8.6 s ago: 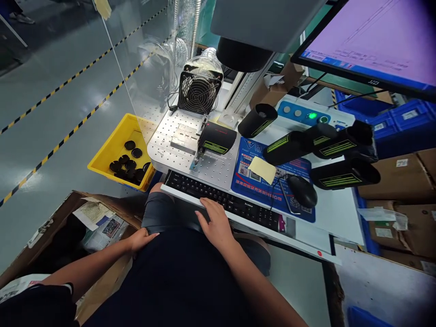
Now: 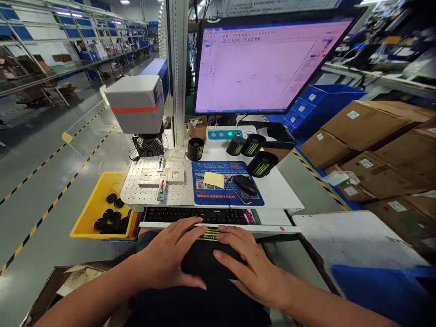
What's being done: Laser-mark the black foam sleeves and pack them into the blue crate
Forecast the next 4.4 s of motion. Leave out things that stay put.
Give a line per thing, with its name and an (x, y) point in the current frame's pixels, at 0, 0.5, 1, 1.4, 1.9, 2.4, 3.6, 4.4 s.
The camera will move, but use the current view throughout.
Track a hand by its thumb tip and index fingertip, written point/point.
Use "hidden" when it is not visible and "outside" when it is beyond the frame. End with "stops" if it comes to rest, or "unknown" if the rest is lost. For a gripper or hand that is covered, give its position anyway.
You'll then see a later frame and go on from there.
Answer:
black foam sleeve with green stripes: (208, 247) (213, 248) (209, 219) (194, 191) (183, 187) (170, 172) stops
left hand: (205, 293)/(208, 227) (209, 286)/(214, 242) (178, 262)/(167, 212) (145, 279)/(141, 304) (150, 269)/(141, 292) stops
right hand: (228, 260)/(214, 255) (229, 262)/(219, 253) (212, 234)/(216, 206) (197, 197)/(203, 185) (182, 195)/(190, 180) (170, 181)/(174, 163) (173, 183)/(172, 166) unknown

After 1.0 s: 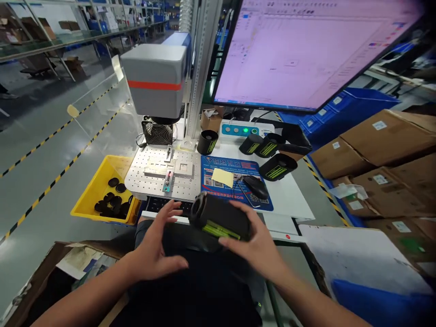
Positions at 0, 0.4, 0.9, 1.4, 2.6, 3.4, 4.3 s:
black foam sleeve with green stripes: (219, 219) (205, 186) (191, 181) (178, 162) stops
left hand: (185, 262)/(176, 206) (143, 266)/(136, 288) (148, 256)/(137, 276) stops
right hand: (222, 236)/(228, 206) (208, 194)/(215, 181) (190, 189)/(199, 173) (177, 172)/(183, 153) (180, 174)/(181, 156) unknown

